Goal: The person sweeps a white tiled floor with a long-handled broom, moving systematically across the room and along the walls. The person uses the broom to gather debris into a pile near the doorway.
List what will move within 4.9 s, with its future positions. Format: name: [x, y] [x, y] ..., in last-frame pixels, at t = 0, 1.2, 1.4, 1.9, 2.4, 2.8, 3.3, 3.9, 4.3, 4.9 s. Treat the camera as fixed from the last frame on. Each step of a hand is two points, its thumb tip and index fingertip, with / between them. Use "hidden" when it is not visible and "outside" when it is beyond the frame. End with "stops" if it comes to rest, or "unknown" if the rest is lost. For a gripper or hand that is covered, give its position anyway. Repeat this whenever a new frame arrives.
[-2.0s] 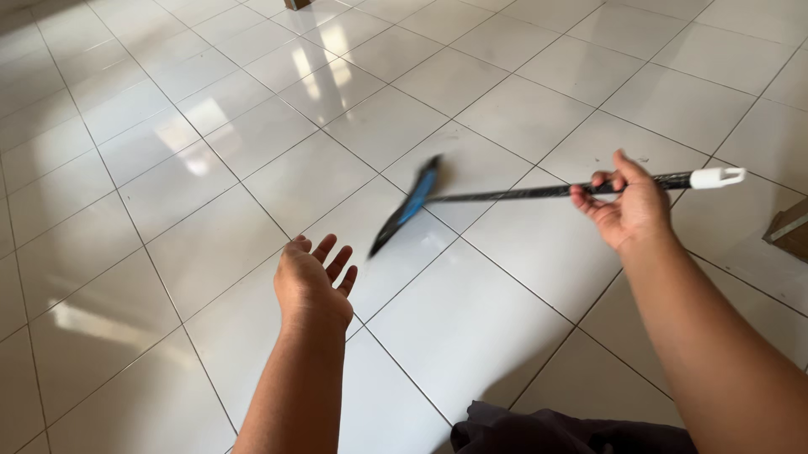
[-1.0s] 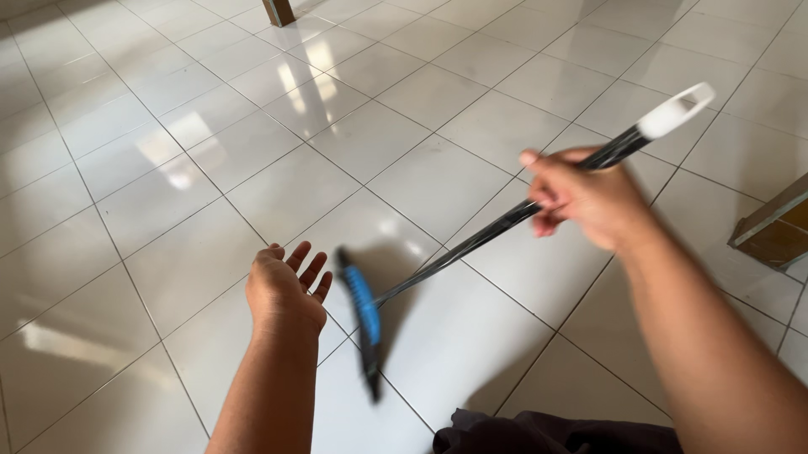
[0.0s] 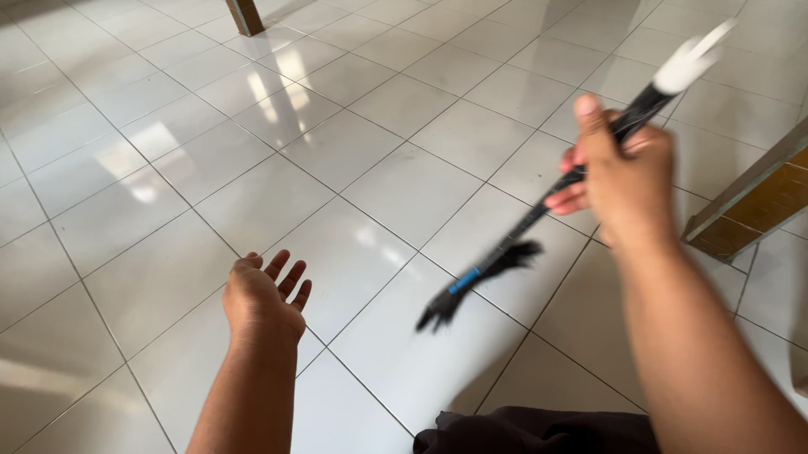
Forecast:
black broom with blue head: [530, 218] [687, 246] [637, 246] [644, 234] [673, 302] [647, 334] [499, 282] [543, 258] [533, 298] [581, 261]
left hand: [255, 268]/[256, 256] [293, 244]/[314, 226] [325, 257]/[343, 239] [377, 254]/[390, 242] [419, 270]/[427, 261] [404, 271]/[411, 260] [373, 252]/[386, 245] [350, 216]/[367, 209] [360, 220]/[374, 215] [383, 214]/[393, 213]
right hand: [584, 95]/[578, 156] [783, 146]/[780, 199] [741, 190]/[726, 226] [789, 211]/[783, 216] [729, 305]/[707, 291] [708, 355]/[702, 361] [536, 329]/[540, 330] [585, 337]/[585, 329] [509, 338]/[508, 338] [600, 350]/[613, 332]

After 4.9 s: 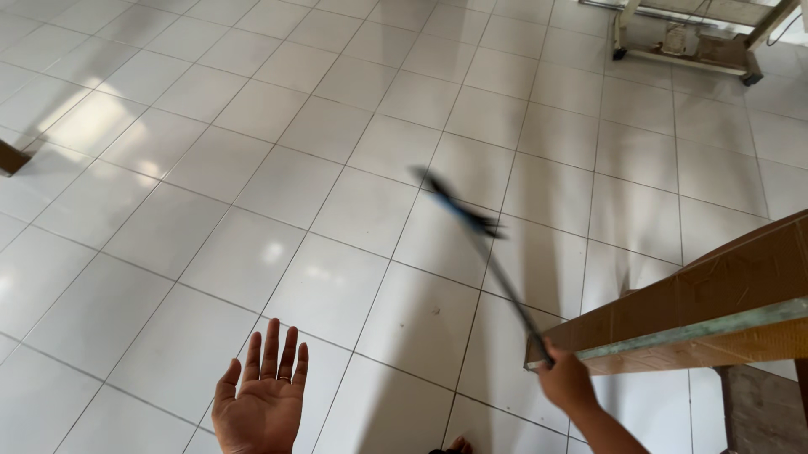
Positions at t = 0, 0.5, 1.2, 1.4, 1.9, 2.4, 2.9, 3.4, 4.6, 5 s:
black broom with blue head: [495, 269] [453, 322] [480, 284] [512, 313] [401, 295] [661, 329] [536, 311] [463, 273] [442, 259] [658, 273]
left hand: [236, 361]/[257, 334] [226, 369]/[244, 343] [247, 331]/[269, 303] [251, 310]/[274, 284] [289, 276]/[311, 257] [357, 270]/[378, 254] [343, 285]/[363, 266] [346, 281]/[363, 263] [341, 278]/[354, 263] [413, 243]/[423, 230]
right hand: [540, 362]/[546, 336] [433, 382]/[436, 380] [510, 363]/[515, 340] [501, 362]/[510, 353] [481, 350]/[477, 341] [642, 377]/[639, 378] [493, 376]/[494, 373] [544, 338]/[533, 333] [508, 319]/[495, 313] [665, 352]/[680, 348]

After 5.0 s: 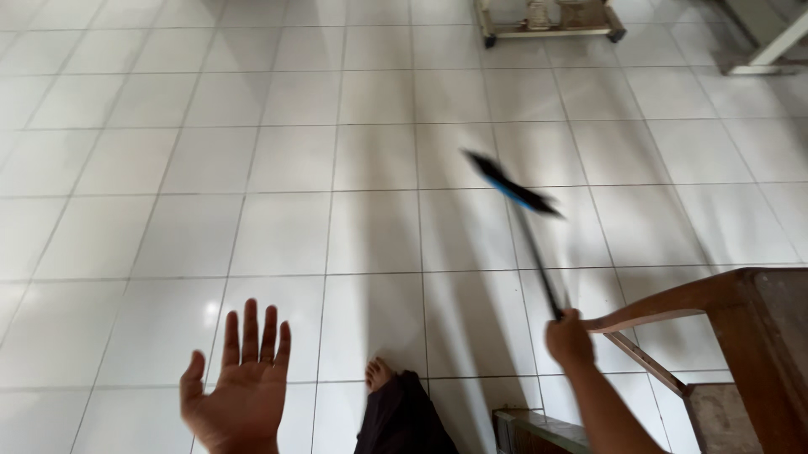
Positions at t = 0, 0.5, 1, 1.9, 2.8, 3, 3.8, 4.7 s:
black broom with blue head: [530, 243] [564, 283] [365, 277] [335, 288] [640, 342] [635, 291] [419, 243] [551, 226]
left hand: [197, 351]/[232, 313] [224, 287]/[255, 264] [199, 279]/[229, 254] [221, 262]/[250, 244] [300, 227]/[317, 213] [298, 235]/[314, 222] [299, 239]/[312, 228] [298, 227]/[309, 216]
right hand: [554, 320]/[566, 310] [557, 324]/[564, 324] [428, 323]/[432, 308] [402, 309]/[400, 315] [640, 310]/[644, 306] [603, 313]/[608, 308] [492, 306]/[484, 295] [534, 269]/[535, 273]

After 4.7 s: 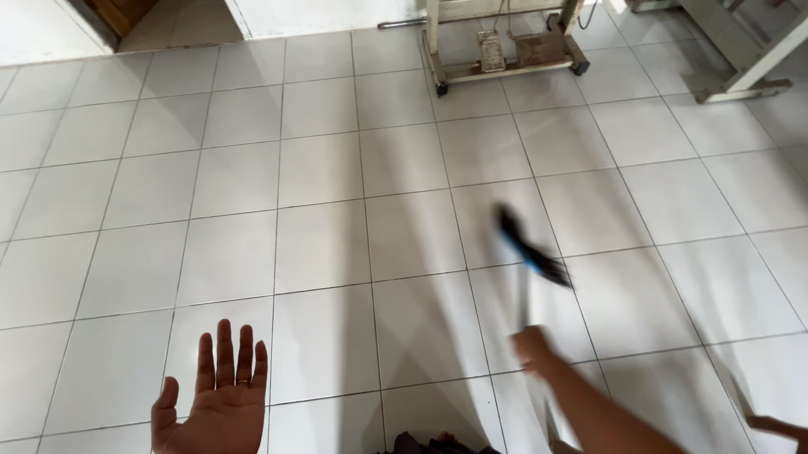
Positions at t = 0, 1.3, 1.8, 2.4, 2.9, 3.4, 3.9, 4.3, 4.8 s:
black broom with blue head: [525, 284] [539, 259] [348, 295] [489, 187] [521, 213] [303, 275] [420, 169] [500, 180] [321, 223]
left hand: [169, 376]/[205, 338] [189, 273]/[217, 249] [185, 242]/[212, 227] [209, 238]/[230, 226] [199, 248]/[218, 239] [169, 261]/[190, 253] [150, 269]/[172, 258] [144, 282]/[167, 277] [109, 323]/[133, 314]
right hand: [508, 334]/[510, 337] [531, 293]/[532, 298] [375, 348]/[379, 348] [515, 253]/[515, 251] [511, 240]/[511, 238] [357, 299]/[361, 300] [463, 223]/[463, 211] [491, 203]/[495, 199] [358, 268]/[360, 258]

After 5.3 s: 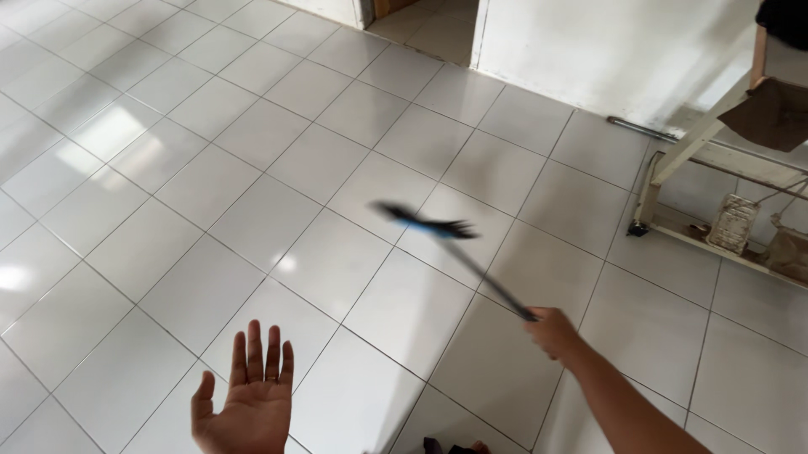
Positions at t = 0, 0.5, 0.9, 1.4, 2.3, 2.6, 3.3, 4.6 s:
black broom with blue head: [465, 260] [450, 316] [382, 297] [623, 263] [401, 285] [400, 276] [492, 312] [651, 297]
left hand: [207, 371]/[242, 336] [201, 351]/[235, 314] [217, 345]/[247, 310] [251, 324]/[273, 292] [222, 327]/[248, 297] [225, 303]/[250, 275] [242, 265]/[270, 245] [373, 237]/[384, 225]
right hand: [524, 328]/[521, 315] [436, 359]/[435, 361] [469, 314]/[473, 320] [612, 319]/[618, 318] [435, 333]/[436, 333] [485, 311]/[479, 311] [454, 351]/[471, 350] [642, 335]/[646, 336]

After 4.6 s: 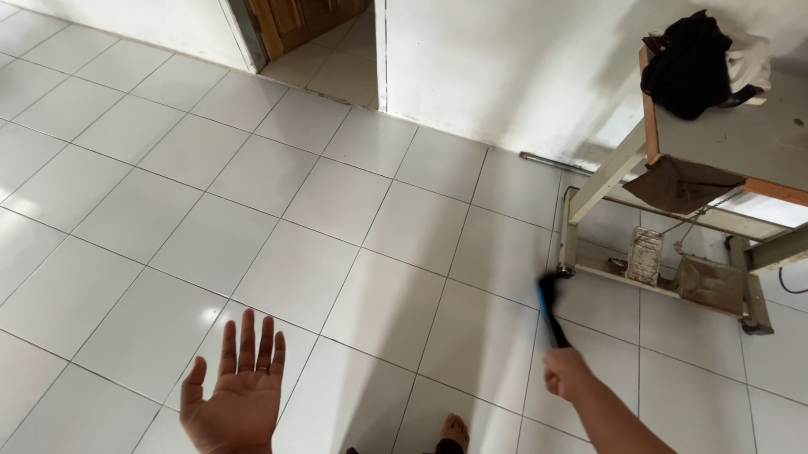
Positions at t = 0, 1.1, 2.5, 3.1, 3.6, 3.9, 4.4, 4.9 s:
black broom with blue head: [552, 323] [492, 245] [537, 255] [378, 230] [541, 211] [510, 204] [384, 191] [449, 159]
left hand: [199, 357]/[231, 324] [233, 320]/[253, 298] [291, 217]/[306, 211] [273, 204]/[288, 201] [290, 198]/[300, 198] [286, 204]/[293, 202] [272, 231]/[277, 224] [260, 229]/[264, 225]
right hand: [549, 363]/[551, 363] [511, 316]/[511, 306] [530, 283]/[537, 281] [441, 259]/[450, 262] [529, 249]/[533, 248] [485, 230]/[493, 226] [417, 211]/[419, 216] [462, 192]/[468, 195]

